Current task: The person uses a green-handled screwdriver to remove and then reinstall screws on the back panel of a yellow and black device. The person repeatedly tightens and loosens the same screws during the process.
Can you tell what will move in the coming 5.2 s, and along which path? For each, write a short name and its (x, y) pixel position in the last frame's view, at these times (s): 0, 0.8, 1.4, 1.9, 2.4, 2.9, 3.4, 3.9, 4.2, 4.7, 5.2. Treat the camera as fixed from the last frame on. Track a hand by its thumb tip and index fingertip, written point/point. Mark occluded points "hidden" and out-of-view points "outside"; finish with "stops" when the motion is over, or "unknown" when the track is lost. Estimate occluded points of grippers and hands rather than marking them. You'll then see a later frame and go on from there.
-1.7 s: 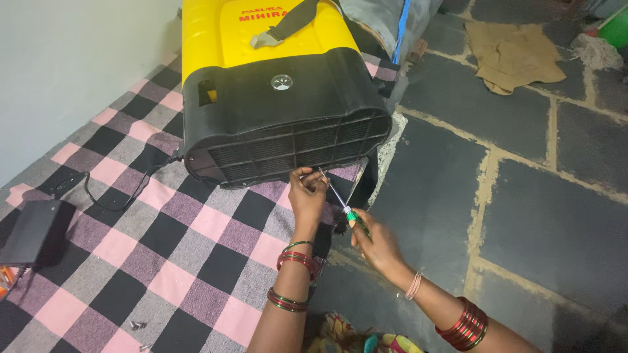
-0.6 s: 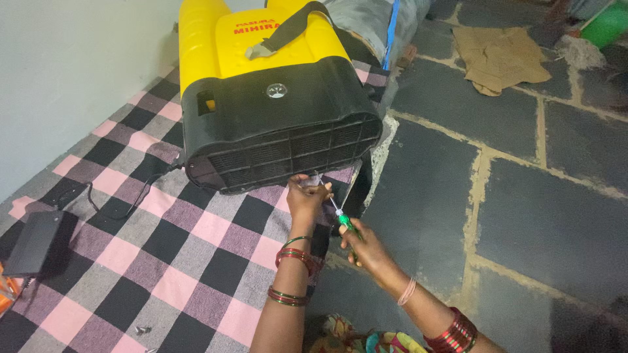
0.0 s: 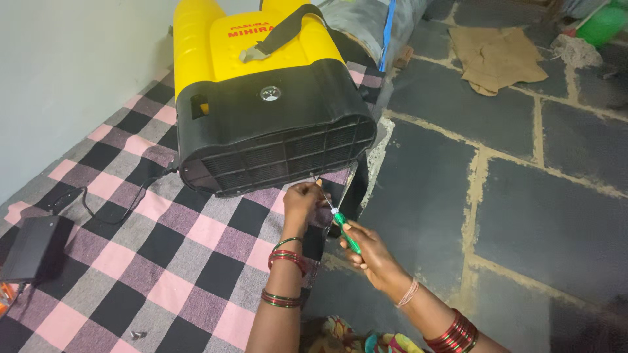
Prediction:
left hand: (317, 184)/(319, 185) (321, 183)/(323, 194) stops
right hand: (349, 228)/(339, 224) (352, 228)/(347, 220) (345, 233)/(340, 224) (347, 224)/(337, 233) (355, 226)/(346, 219) (345, 233)/(346, 209) (343, 231)/(347, 212) (355, 220)/(344, 209) (346, 233)/(352, 206) (358, 214)/(350, 212) (344, 230)/(343, 207)

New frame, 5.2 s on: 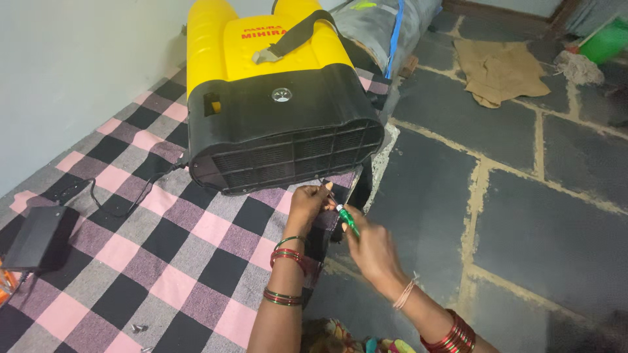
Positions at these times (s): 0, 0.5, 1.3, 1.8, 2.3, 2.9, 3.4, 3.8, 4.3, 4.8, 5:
right hand: (351, 232)/(350, 208) (347, 233)/(351, 206) (345, 231)/(352, 199) (362, 214)/(350, 204) (346, 227)/(344, 204) (340, 237)/(346, 205) (353, 225)/(348, 209) (346, 237)/(355, 207) (353, 222)/(341, 209) (345, 232)/(346, 205) (346, 229)/(347, 206)

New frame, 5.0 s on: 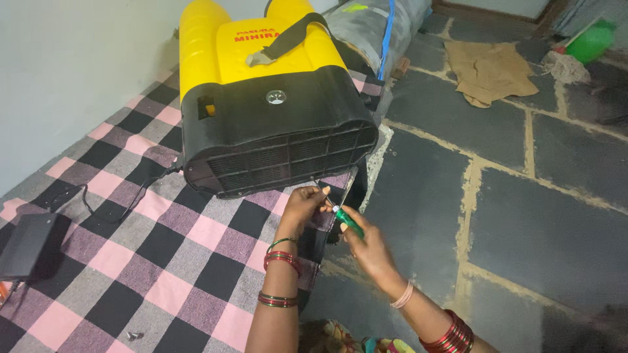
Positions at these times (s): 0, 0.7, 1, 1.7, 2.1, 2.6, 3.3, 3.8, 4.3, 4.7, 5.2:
right hand: (342, 230)/(342, 207) (340, 234)/(341, 211) (340, 228)/(337, 208) (337, 238)/(341, 210) (345, 229)/(342, 214) (339, 239)/(343, 212) (352, 219)/(350, 230) (340, 237)/(345, 210) (352, 222)/(347, 225) (342, 235)/(345, 212) (347, 225)/(344, 229)

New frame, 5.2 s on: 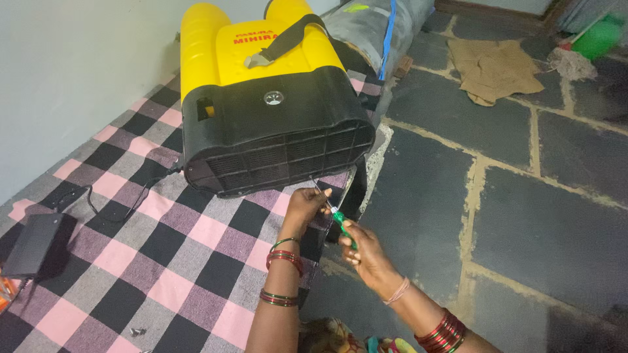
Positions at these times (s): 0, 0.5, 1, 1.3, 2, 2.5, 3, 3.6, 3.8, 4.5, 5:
right hand: (345, 226)/(343, 229) (339, 236)/(343, 211) (352, 221)/(350, 228) (337, 232)/(345, 209) (339, 230)/(336, 219) (337, 239)/(341, 212) (338, 231)/(329, 229) (341, 234)/(345, 213) (338, 234)/(340, 215) (338, 237)/(346, 213) (337, 228)/(334, 221)

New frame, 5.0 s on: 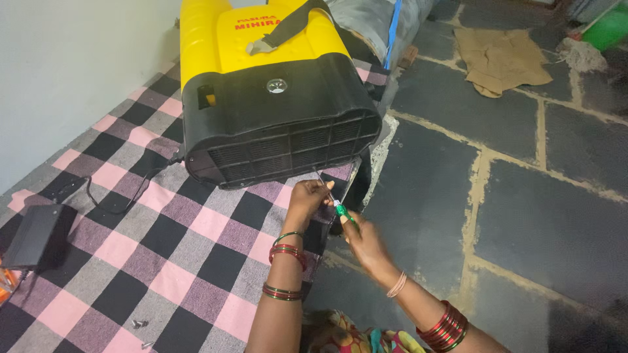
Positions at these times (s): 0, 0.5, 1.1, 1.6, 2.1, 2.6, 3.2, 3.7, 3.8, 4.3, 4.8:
right hand: (343, 219)/(340, 212) (338, 213)/(339, 202) (349, 218)/(341, 216) (351, 214)/(334, 215) (343, 228)/(349, 206) (340, 217)/(338, 213) (341, 230)/(352, 201) (343, 224)/(347, 210) (343, 220)/(342, 210) (351, 212)/(338, 213) (345, 219)/(349, 206)

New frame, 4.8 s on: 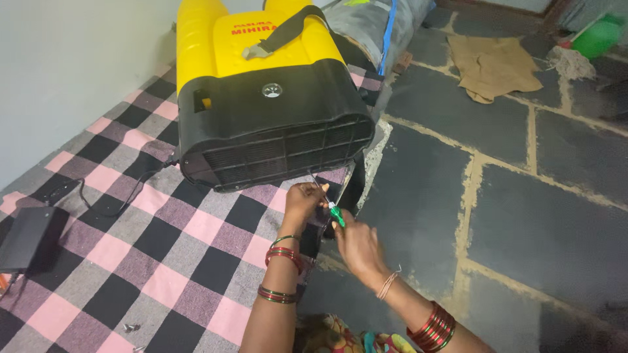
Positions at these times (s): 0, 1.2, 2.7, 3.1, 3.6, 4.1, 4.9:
green-handled screwdriver: (334, 209) (332, 211) (332, 211) (327, 216) (275, 248) (252, 232) (249, 233)
left hand: (328, 187)/(325, 196) (328, 188)/(326, 196) (328, 190)/(326, 193) (326, 194)/(325, 193) (263, 225)/(268, 221) (248, 218)/(240, 205) (246, 216)/(235, 204)
right hand: (336, 223)/(340, 211) (331, 221)/(332, 214) (339, 224)/(331, 227) (324, 236)/(320, 233) (281, 278)/(284, 261) (254, 255)/(261, 235) (254, 259)/(258, 224)

